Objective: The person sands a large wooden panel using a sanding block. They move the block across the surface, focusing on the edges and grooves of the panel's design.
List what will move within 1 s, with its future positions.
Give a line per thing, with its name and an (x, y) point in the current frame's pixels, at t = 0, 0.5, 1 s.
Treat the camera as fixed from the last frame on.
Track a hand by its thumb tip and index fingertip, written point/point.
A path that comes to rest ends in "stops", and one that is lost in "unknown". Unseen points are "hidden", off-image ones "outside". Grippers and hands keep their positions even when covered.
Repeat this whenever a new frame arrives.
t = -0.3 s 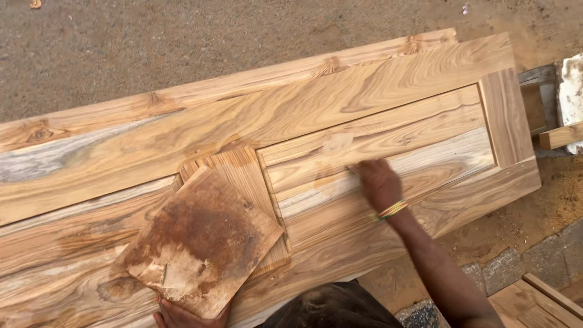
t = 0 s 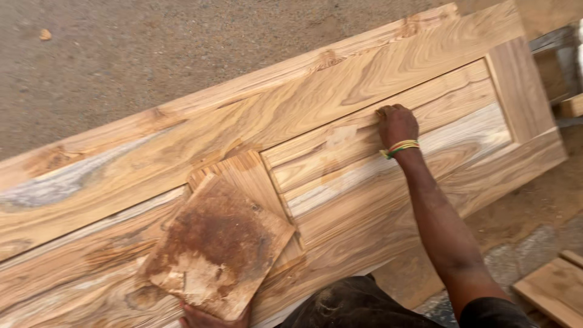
small sanding block: (381, 113) (307, 151) (380, 114)
right hand: (382, 115)/(381, 115) (313, 154)/(308, 150) (383, 112)/(382, 114)

